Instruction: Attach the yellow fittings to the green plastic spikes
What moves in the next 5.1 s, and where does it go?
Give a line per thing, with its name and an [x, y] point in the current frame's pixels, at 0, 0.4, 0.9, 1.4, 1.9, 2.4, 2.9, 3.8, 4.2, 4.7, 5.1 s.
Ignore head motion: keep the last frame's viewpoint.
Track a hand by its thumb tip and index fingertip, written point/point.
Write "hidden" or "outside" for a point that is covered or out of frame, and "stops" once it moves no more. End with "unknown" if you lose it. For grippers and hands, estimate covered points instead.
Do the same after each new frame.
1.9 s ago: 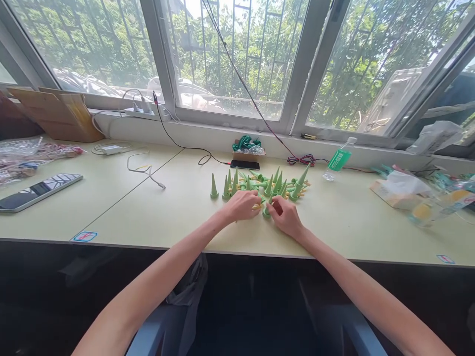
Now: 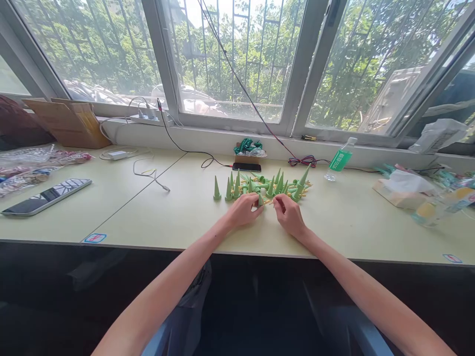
right hand: [275, 201]/[273, 204] [279, 198]/[276, 201] [272, 202]/[270, 204] [270, 205]/[267, 206] [270, 205]/[269, 205] [270, 204]/[272, 210] [268, 207]/[268, 208] [267, 206]/[266, 207] [268, 204]/[270, 213] [267, 206]/[268, 212] [267, 206]/[267, 210]

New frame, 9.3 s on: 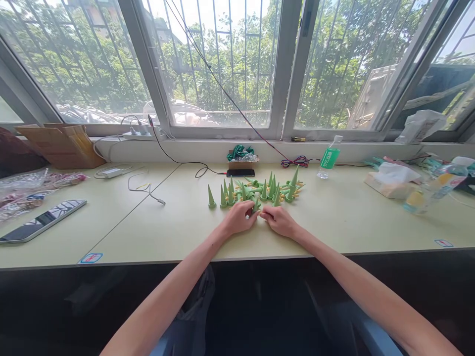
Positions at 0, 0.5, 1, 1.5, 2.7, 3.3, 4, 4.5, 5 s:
left hand: [257, 213]/[249, 216] [257, 213]/[250, 217] [257, 211]/[251, 216] [258, 211]/[252, 214] [261, 212]/[261, 204] [247, 200]/[247, 205] [242, 208]/[242, 205] [242, 209]/[241, 208] [241, 209]/[240, 210]
right hand: [262, 214]/[267, 220] [263, 213]/[268, 220] [263, 208]/[264, 208] [269, 203]/[270, 207] [268, 208]/[268, 203] [272, 207]/[273, 203] [261, 218]/[257, 218] [266, 208]/[263, 207] [277, 176]/[273, 173]

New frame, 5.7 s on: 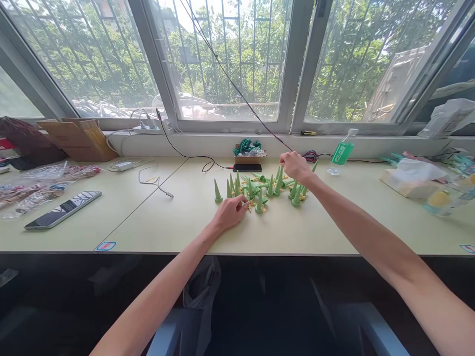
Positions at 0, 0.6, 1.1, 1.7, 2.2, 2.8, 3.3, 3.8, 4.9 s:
green plastic spike: [259, 203] [259, 203] [259, 203] [259, 203] [259, 203] [265, 201] [270, 190] hidden hidden
left hand: [247, 203]/[246, 206] [247, 203]/[246, 207] [246, 202]/[245, 205] [247, 207]/[246, 199] [246, 205]/[246, 200] [264, 207]/[263, 209] [265, 196]/[264, 201] [248, 203]/[247, 197] [232, 190]/[229, 185]
right hand: [285, 163]/[281, 165] [283, 168]/[281, 170] [289, 172]/[285, 174] [287, 191]/[283, 194] [285, 195]/[281, 197] [282, 209]/[282, 211] [267, 212]/[266, 213] [263, 200]/[260, 200] [258, 203]/[257, 205]

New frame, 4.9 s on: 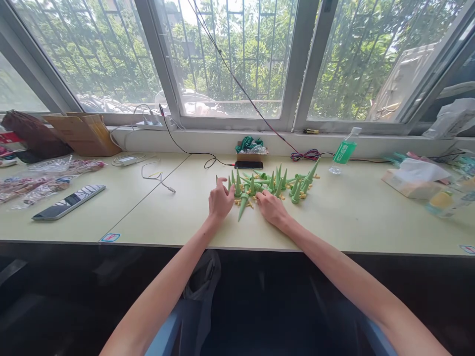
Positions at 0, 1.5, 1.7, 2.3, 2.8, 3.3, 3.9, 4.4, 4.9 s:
green plastic spike: [243, 205] [263, 198] [260, 195] [258, 193] [260, 193] [261, 196] [259, 193] [263, 194] [265, 192]
left hand: [234, 186]/[230, 182] [267, 193]/[258, 201] [263, 190]/[256, 198] [264, 192]/[256, 200] [266, 198]/[255, 203] [271, 202]/[257, 203] [265, 196]/[255, 201] [266, 201]/[263, 202] [265, 198]/[265, 200]
right hand: [259, 200]/[257, 201] [275, 197]/[270, 201] [275, 197]/[270, 200] [274, 197]/[270, 202] [272, 197]/[270, 204] [273, 197]/[269, 203] [268, 199]/[265, 200] [271, 199]/[270, 205] [271, 197]/[269, 196]

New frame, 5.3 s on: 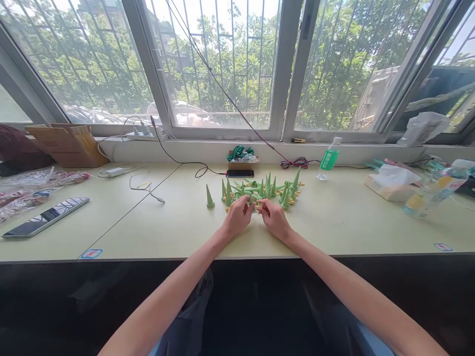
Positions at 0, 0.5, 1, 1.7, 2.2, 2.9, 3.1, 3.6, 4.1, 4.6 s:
green plastic spike: [252, 201] [253, 204] [255, 205] [256, 206] [259, 213] [260, 199] [259, 200] [257, 207] [260, 206] [261, 203]
left hand: [254, 204]/[252, 207] [255, 209]/[254, 208] [257, 211]/[259, 208] [256, 201]/[256, 201] [260, 208]/[257, 203] [257, 204]/[254, 201] [250, 198]/[254, 217] [253, 198]/[258, 221] [259, 205]/[263, 210] [259, 210]/[266, 202]
right hand: [260, 208]/[256, 203] [261, 208]/[258, 211] [262, 206]/[263, 215] [263, 204]/[263, 212] [266, 203]/[268, 213] [268, 203]/[268, 213] [268, 203]/[267, 212] [266, 205]/[265, 214] [267, 203]/[265, 212] [268, 201]/[266, 212]

